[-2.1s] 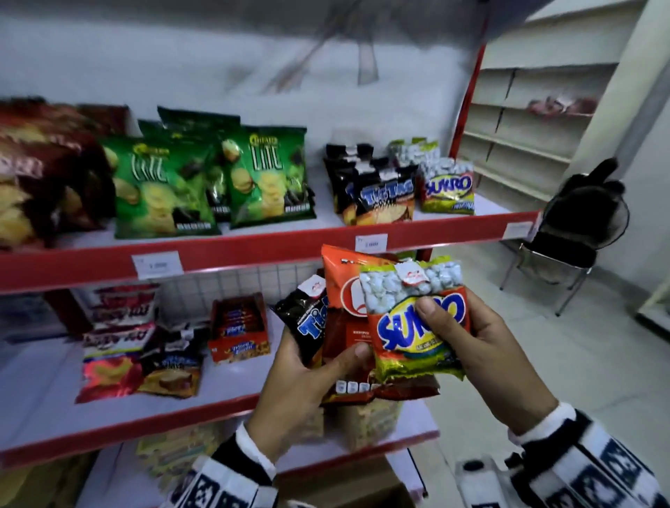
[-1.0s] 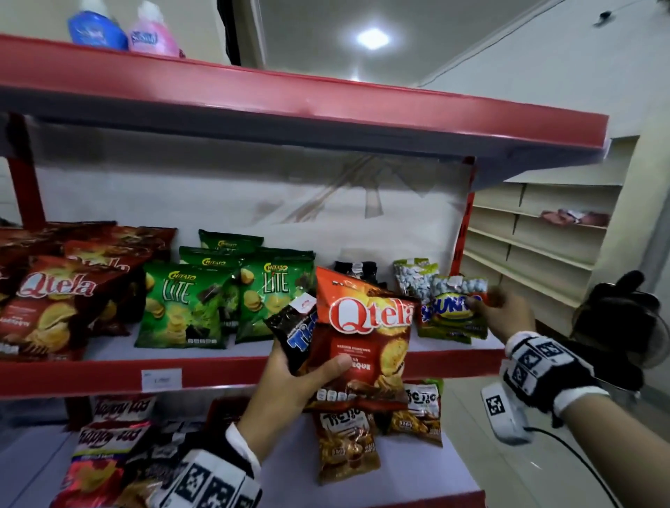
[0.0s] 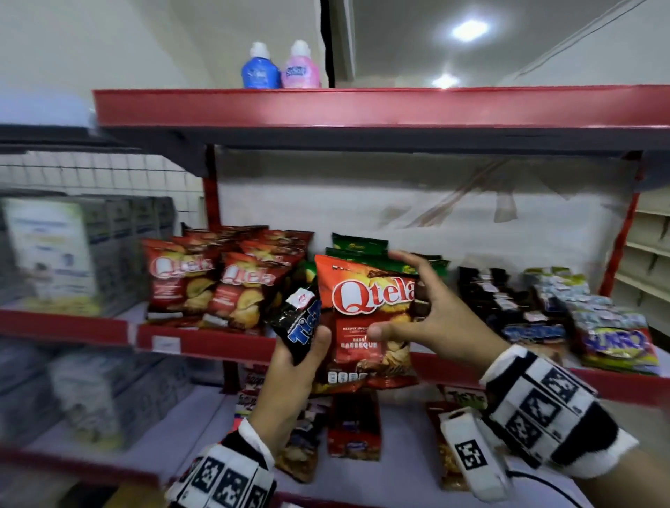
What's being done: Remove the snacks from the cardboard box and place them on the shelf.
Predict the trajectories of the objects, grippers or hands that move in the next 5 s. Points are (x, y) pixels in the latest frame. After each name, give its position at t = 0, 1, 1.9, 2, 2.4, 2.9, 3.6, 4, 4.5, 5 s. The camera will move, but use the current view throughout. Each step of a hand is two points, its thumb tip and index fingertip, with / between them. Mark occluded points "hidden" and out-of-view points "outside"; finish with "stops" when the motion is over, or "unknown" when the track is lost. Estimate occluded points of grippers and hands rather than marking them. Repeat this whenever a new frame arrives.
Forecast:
red Qtela chips bag: (366, 323) (204, 280) (186, 291) (186, 291) (186, 291) (186, 291) (186, 291) hidden hidden hidden
black TicTac snack packet: (298, 323) (57, 381) (206, 333) (239, 330) (413, 312) (525, 329) (514, 327) (516, 329) (516, 329) hidden
left hand: (318, 330)/(313, 307) (76, 394)/(71, 374) (196, 337)/(205, 315) (224, 333)/(231, 312) (387, 326)/(383, 312) (448, 347)/(447, 343) (442, 360)/(445, 348) (433, 369)/(437, 365) (435, 478)/(437, 473) outside
right hand: (370, 336)/(382, 253) (176, 293)/(209, 256) (231, 281)/(239, 263) (247, 290)/(249, 274) (425, 300)/(421, 287) (541, 315)/(544, 305) (526, 333)/(552, 321) (553, 355)/(557, 340) (493, 496)/(492, 476) outside

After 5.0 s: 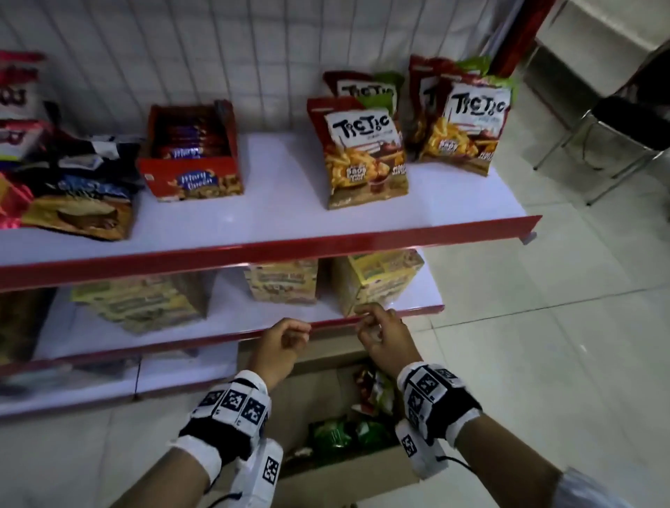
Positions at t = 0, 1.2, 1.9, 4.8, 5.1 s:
red Qtela chips bag: (365, 383) (365, 383) (320, 351) (266, 355) (263, 347)
green Chitato Lite bag: (330, 436) (330, 436) (330, 436) (328, 436) (317, 420)
left hand: (303, 337)/(308, 331) (314, 380)/(313, 378) (309, 408)/(311, 383) (266, 398)/(265, 367) (260, 381)/(261, 361)
right hand: (362, 331)/(355, 312) (351, 386)/(354, 377) (332, 372)/(335, 370) (312, 433)/(308, 433) (304, 412)/(307, 411)

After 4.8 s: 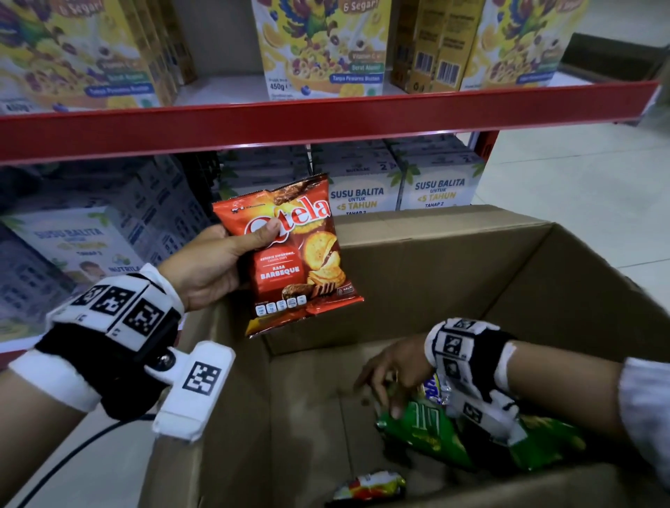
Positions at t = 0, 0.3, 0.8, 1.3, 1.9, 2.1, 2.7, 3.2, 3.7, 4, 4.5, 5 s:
red Qtela chips bag: (290, 255) (282, 237) (298, 225) (270, 189) (256, 196) (251, 200) (250, 205) (251, 201) (268, 174) (292, 184) (306, 196) (265, 177)
green Chitato Lite bag: (427, 430) (415, 343) (379, 198) (360, 209) (344, 214) (336, 216) (333, 220) (334, 218) (353, 195) (366, 203) (365, 212) (319, 174)
Sukro peanut packet: (433, 390) (433, 390) (433, 390) (433, 390) (433, 390) (430, 377) (424, 407) (429, 340) hidden (562, 144) (545, 171) (448, 111)
left hand: (283, 228)/(286, 217) (269, 202)/(276, 198) (307, 173)/(316, 170) (344, 225)/(310, 177) (332, 220)/(309, 188) (323, 220)/(301, 191) (321, 225)/(297, 196) (326, 232)/(295, 195) (338, 197)/(309, 160) (361, 211)/(341, 176) (381, 217)/(354, 187) (356, 202)/(313, 159)
right hand: (394, 412)/(385, 409) (385, 298)/(393, 288) (413, 143)/(427, 158) (401, 153)/(406, 187) (424, 369)/(418, 342) (422, 389)/(414, 337) (420, 394)/(415, 362) (414, 350)/(402, 320) (515, 223)/(484, 201) (449, 210)/(441, 149) (414, 215)/(418, 135) (418, 175)/(435, 140)

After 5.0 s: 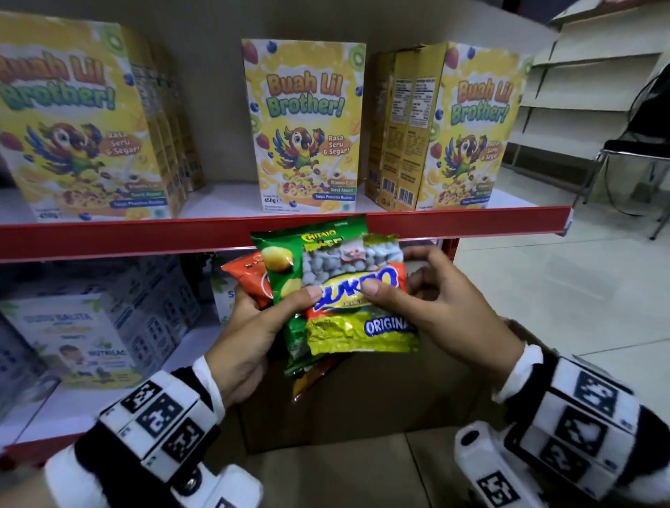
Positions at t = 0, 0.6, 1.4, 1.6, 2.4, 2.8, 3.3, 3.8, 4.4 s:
red Qtela chips bag: (251, 279) (241, 266) (246, 148) (248, 79) hidden hidden hidden hidden hidden
green Chitato Lite bag: (293, 288) (302, 274) (322, 159) (329, 91) hidden hidden hidden hidden hidden
Sukro peanut packet: (356, 293) (384, 265) (415, 130) (427, 48) hidden hidden outside outside outside
left hand: (326, 306)/(294, 264) (307, 275)/(295, 245) (319, 158)/(280, 145) (332, 84)/(285, 102) unknown
right hand: (371, 292)/(390, 256) (394, 274)/(378, 262) (428, 139)/(409, 130) (439, 48)/(424, 52) unknown

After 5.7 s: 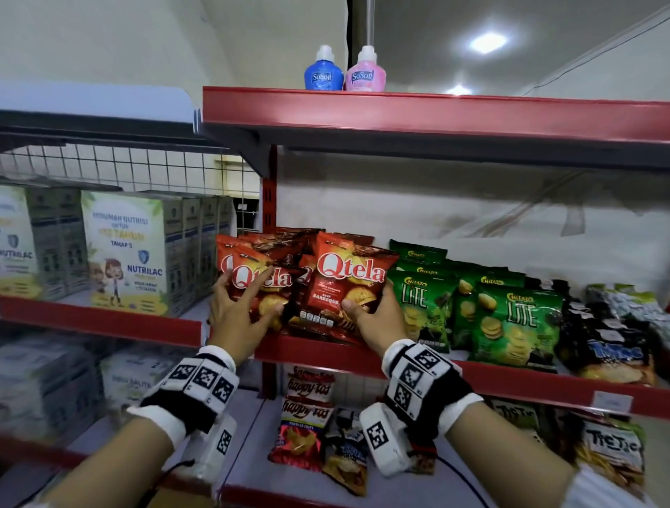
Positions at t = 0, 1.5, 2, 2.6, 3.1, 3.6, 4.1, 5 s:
left hand: (278, 305)/(269, 270) (284, 317)/(282, 284) (322, 354)/(314, 349) outside/(439, 506) outside outside outside outside
right hand: (342, 300)/(371, 277) (344, 318)/(364, 296) (386, 330)/(390, 324) outside/(500, 506) outside outside outside outside

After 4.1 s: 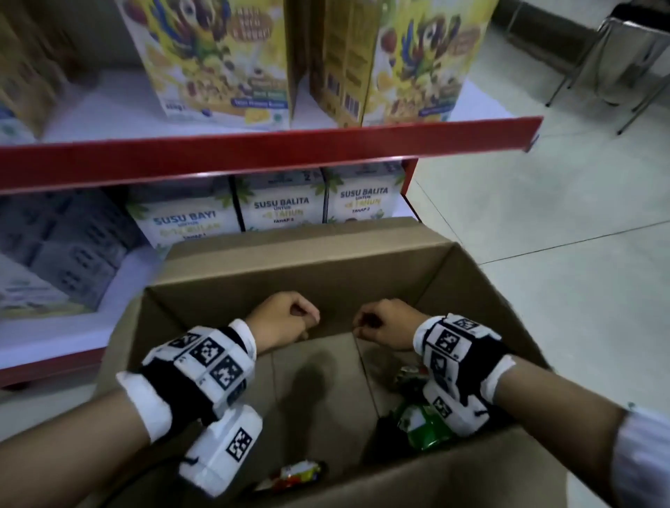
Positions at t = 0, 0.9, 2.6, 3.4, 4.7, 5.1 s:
Sukro peanut packet: (290, 477) (281, 477) (284, 363) (260, 335) (247, 297) (209, 303)
Sukro peanut packet: (410, 379) (410, 379) (392, 380) (315, 321) (286, 293) (254, 294)
green Chitato Lite bag: (421, 426) (421, 426) (421, 426) (421, 426) (403, 427) (342, 356)
left hand: (315, 323)/(317, 325) (277, 308)/(278, 305) (280, 306)/(286, 298) (295, 305)/(295, 273) (288, 294)/(264, 258) (259, 296)/(226, 255)
right hand: (357, 336)/(355, 332) (307, 431)/(304, 422) (386, 360)/(380, 354) (332, 322)/(347, 275) (369, 425)/(365, 423) (342, 313)/(327, 315)

